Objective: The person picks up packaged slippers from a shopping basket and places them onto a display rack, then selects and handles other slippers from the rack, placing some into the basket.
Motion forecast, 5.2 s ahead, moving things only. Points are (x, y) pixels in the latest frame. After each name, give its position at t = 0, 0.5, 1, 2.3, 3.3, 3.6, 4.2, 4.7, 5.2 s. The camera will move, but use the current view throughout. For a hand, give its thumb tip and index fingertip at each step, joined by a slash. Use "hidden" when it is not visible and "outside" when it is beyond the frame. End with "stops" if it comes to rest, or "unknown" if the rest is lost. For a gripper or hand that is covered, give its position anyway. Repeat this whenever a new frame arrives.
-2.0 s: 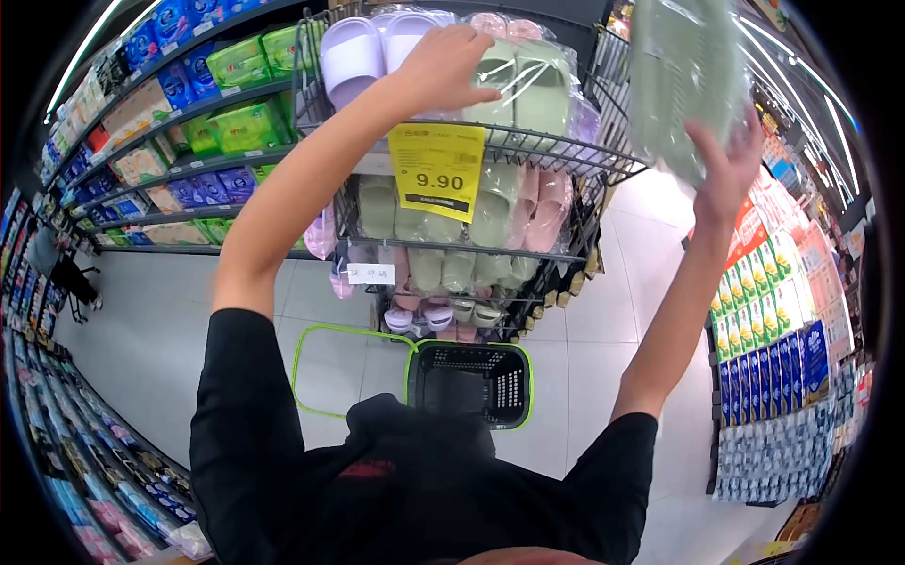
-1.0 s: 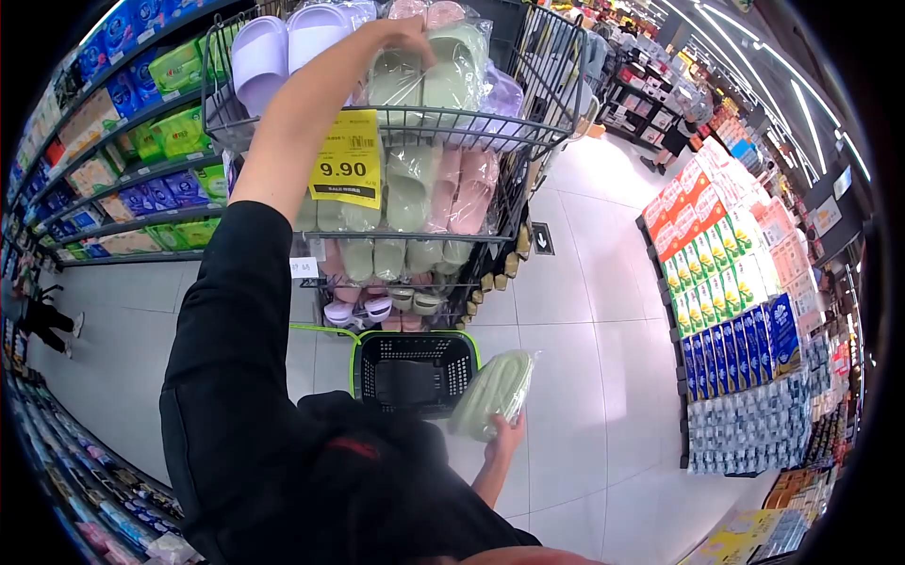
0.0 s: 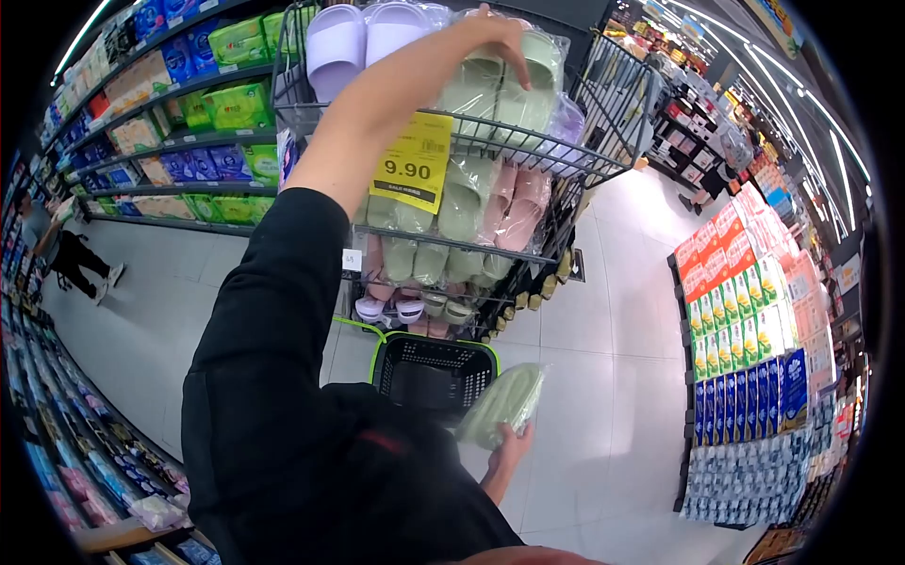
green slippers in plastic bag: (503, 404) (502, 402) (489, 402) (472, 405) (439, 383) stops
green slippers in plastic bag: (502, 85) (503, 76) (600, 82) (413, 379) stops
lavender slippers in plastic bag: (564, 127) (564, 127) (564, 127) hidden hidden hidden (542, 112) (581, 41) (446, 44)
left hand: (515, 89)/(506, 53) (524, 70)/(536, 6) unknown
right hand: (502, 426)/(527, 416) (499, 416)/(524, 411) (489, 413)/(512, 409) (481, 399)/(486, 397) (469, 397)/(475, 404) (590, 222)/(594, 236) (503, 82)/(536, 74) (590, 2)/outside (415, 138)/outside

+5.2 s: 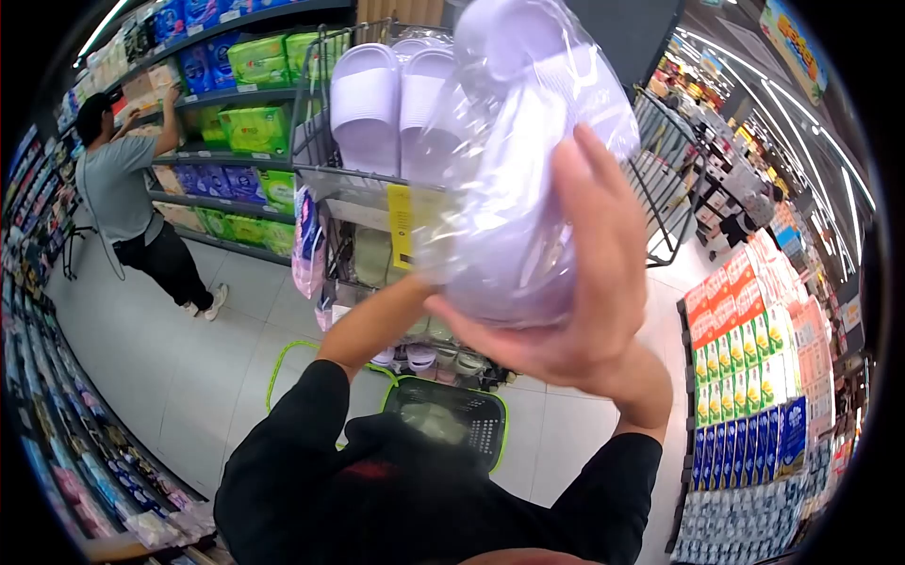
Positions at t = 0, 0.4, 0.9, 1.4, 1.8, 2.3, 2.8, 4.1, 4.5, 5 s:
lavender slippers in plastic bag: (523, 162) (466, 285) (462, 383) (468, 399) (466, 408) (576, 309) (587, 172) (593, 179) (595, 183) (587, 196)
green slippers in plastic bag: (500, 170) (500, 170) (500, 170) (500, 170) (500, 170) (500, 170) (500, 170) (495, 164) (530, 114) (590, 35)
right hand: (476, 294)/(586, 154) (453, 413)/(513, 272) (525, 361)/(538, 309) (537, 372)/(540, 346) (532, 390)/(539, 370) (624, 406)/(690, 315) (630, 151)/(642, 146) (588, 180)/(632, 144) (585, 188)/(631, 138) (585, 191)/(629, 144)

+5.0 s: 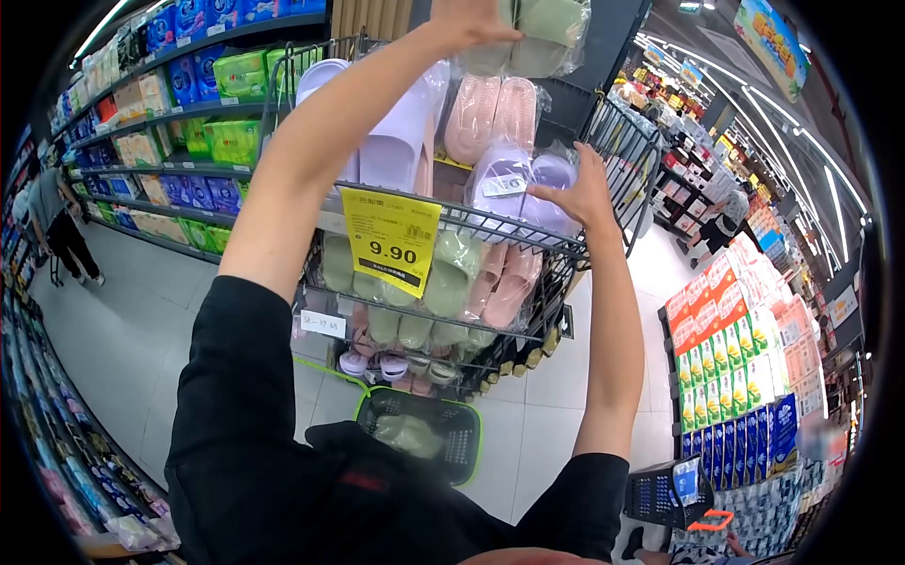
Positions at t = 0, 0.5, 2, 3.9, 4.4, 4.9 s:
lavender slippers in plastic bag: (525, 189) (459, 219) hidden hidden hidden (511, 204)
green slippers in plastic bag: (526, 35) (662, 182) (422, 430) stops
pink slippers in plastic bag: (492, 116) (492, 116) hidden hidden hidden (710, 117)
left hand: (517, 29)/outside (658, 163)/outside (329, 471)/(318, 474) unknown
right hand: (536, 190)/(581, 142) (659, 197)/(690, 166) (422, 446)/(432, 451) unknown

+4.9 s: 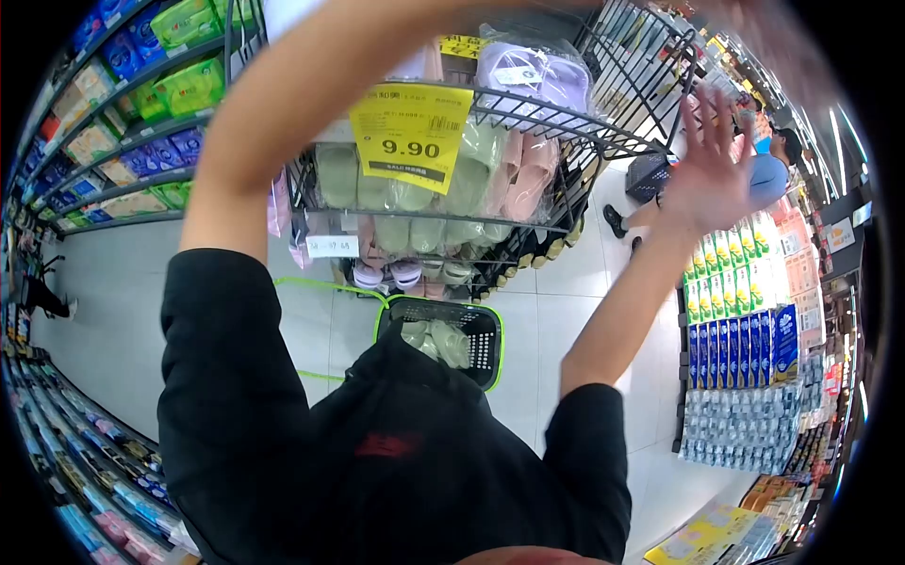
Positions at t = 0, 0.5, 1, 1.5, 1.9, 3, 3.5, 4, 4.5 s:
pink slippers in plastic bag: (771, 42) (567, 362) (450, 386) (421, 341) stops
unwrapped lavender slippers: (333, 31) (333, 31) (333, 31) (333, 31) (333, 31) (361, 19) (353, 18) (350, 28) (346, 31)
unwrapped pink slippers: (442, 59) (442, 59) (442, 59) (442, 59) (442, 59) (442, 59) (442, 59) outside outside
left hand: (753, 59)/(750, 6) (536, 370)/(549, 363) (435, 386)/(436, 360) (423, 341)/(416, 321) (353, 139)/(314, 115) outside (390, 18)/outside (390, 33)/outside outside
right hand: (805, 267)/(764, 143) (629, 388)/(622, 366) (495, 367)/(491, 369) (483, 360)/(486, 365) (592, 243)/(623, 238) outside outside outside outside

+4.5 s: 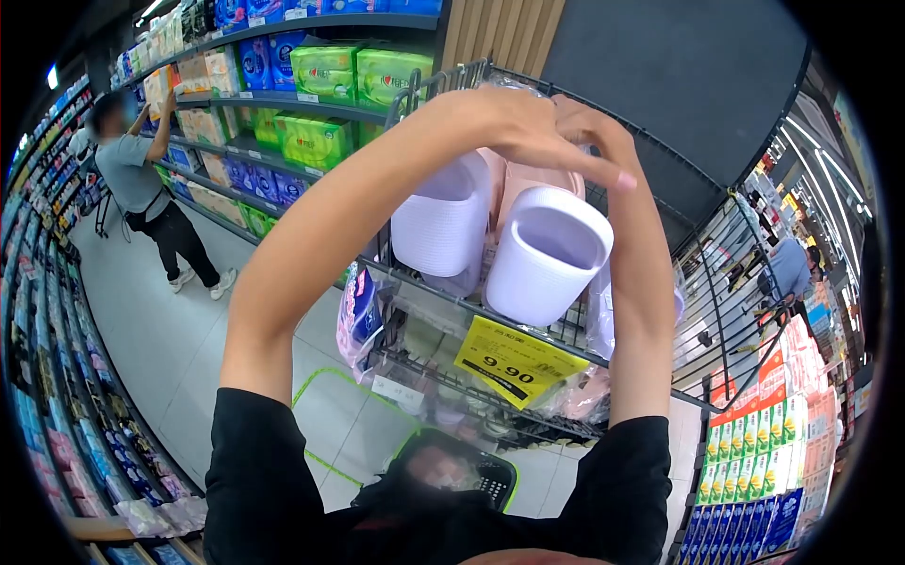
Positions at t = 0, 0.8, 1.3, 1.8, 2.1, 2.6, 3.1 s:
unwrapped pink slippers: (516, 178) (529, 174) (527, 171) (520, 155) (521, 154) (520, 162) (524, 167)
lavender slippers in plastic bag: (532, 93) (560, 138) (550, 129) (556, 131) (585, 150) (577, 164) (568, 152)
left hand: (613, 197)/(541, 136) (552, 197)/(517, 131) (529, 192)/(532, 139) (526, 189)/(536, 138) (521, 183)/(528, 140) (523, 187)/(531, 138) (527, 192)/(532, 143)
right hand: (540, 144)/(561, 105) (549, 157)/(570, 138) (530, 151)/(550, 143) (525, 138)/(555, 116) (564, 151)/(591, 134) (550, 152)/(575, 143) (541, 167)/(556, 153)

